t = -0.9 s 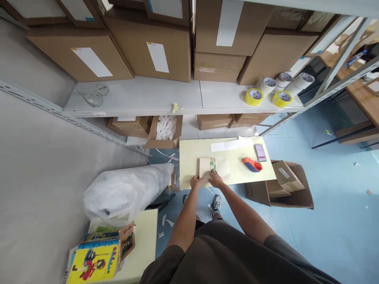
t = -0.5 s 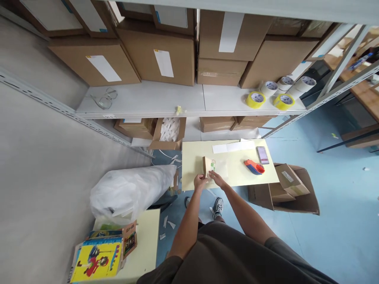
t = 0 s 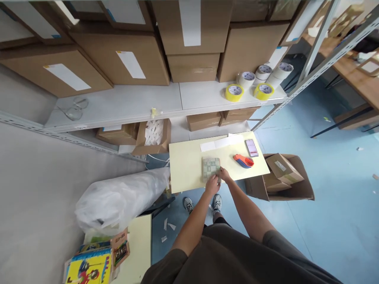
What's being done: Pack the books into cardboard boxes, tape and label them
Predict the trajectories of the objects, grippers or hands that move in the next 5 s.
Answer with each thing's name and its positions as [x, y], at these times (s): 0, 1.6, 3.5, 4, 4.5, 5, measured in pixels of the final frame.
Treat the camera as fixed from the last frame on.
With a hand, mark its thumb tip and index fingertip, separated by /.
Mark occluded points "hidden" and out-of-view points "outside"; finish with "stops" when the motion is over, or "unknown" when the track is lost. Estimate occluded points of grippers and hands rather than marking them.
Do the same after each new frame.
green checkered book in translucent wrap: [211, 168] [179, 157] [187, 162] stops
left hand: [219, 183]/[220, 178] [179, 169]/[180, 163] outside outside outside outside

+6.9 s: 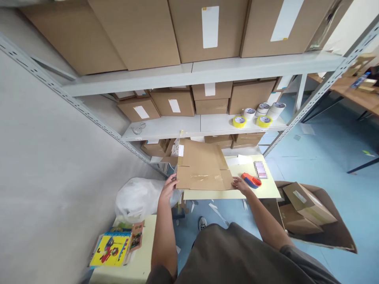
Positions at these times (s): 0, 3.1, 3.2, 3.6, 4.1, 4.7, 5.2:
brown cardboard box with white labels: [203, 166] [221, 173] [221, 174] [223, 175] stops
left hand: [180, 180]/[178, 174] [204, 165]/[199, 160] [203, 165]/[199, 160] [204, 167]/[201, 164] [206, 169]/[199, 163] [209, 165]/[205, 159] [211, 165]/[207, 163]
right hand: [231, 182]/[231, 178] [243, 170]/[243, 167] [243, 171]/[243, 167] [243, 170]/[249, 163] unknown

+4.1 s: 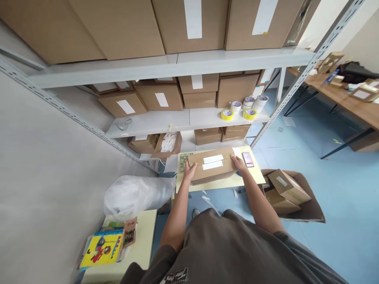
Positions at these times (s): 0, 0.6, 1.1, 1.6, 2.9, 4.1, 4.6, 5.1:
brown cardboard box with white labels: [212, 166] [215, 165] [213, 163] hidden [229, 168] [226, 171] [226, 174] [226, 176]
orange and blue tape dispenser: [248, 169] [248, 169] [248, 169] [248, 169] hidden [247, 159] [242, 152] [235, 161]

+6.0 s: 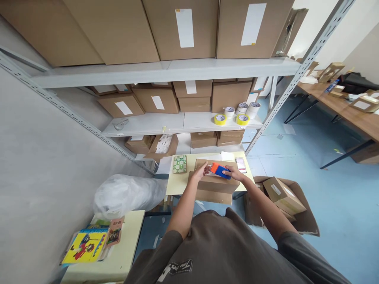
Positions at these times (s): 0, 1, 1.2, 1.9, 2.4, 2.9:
orange and blue tape dispenser: [221, 170] [214, 171] [210, 173] [207, 173] [205, 173] [211, 173]
left hand: [208, 161]/[209, 167] [197, 167]/[198, 169] [190, 170]/[191, 172] [191, 174]/[190, 176] [192, 173]/[191, 172] [195, 172]/[196, 170]
right hand: [222, 171]/[224, 173] [214, 169]/[220, 174] [209, 172]/[217, 174] [205, 171]/[213, 172] [204, 171]/[212, 172] [209, 172]/[217, 172]

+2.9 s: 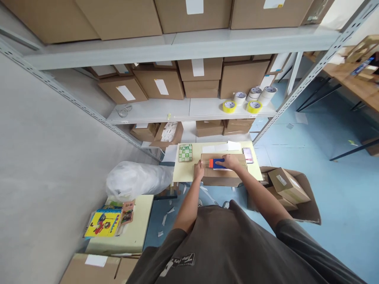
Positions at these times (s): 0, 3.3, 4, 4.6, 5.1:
brown cardboard box with white labels: [223, 169] [213, 155] [213, 150] stops
orange and blue tape dispenser: [217, 163] [248, 169] stops
left hand: [201, 161]/[202, 160] [204, 161]/[196, 157] [202, 166]/[194, 156] [198, 160]/[185, 152] [203, 157]/[200, 156]

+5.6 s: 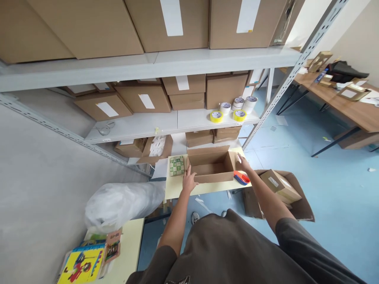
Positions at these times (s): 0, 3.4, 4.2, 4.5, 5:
green checkered book in translucent wrap: [176, 166] [173, 166] [162, 173] [155, 179] [169, 167]
left hand: [201, 184]/[198, 175] [172, 173]/[172, 170] unknown
right hand: [236, 162]/[237, 154] [182, 172]/[182, 169] unknown

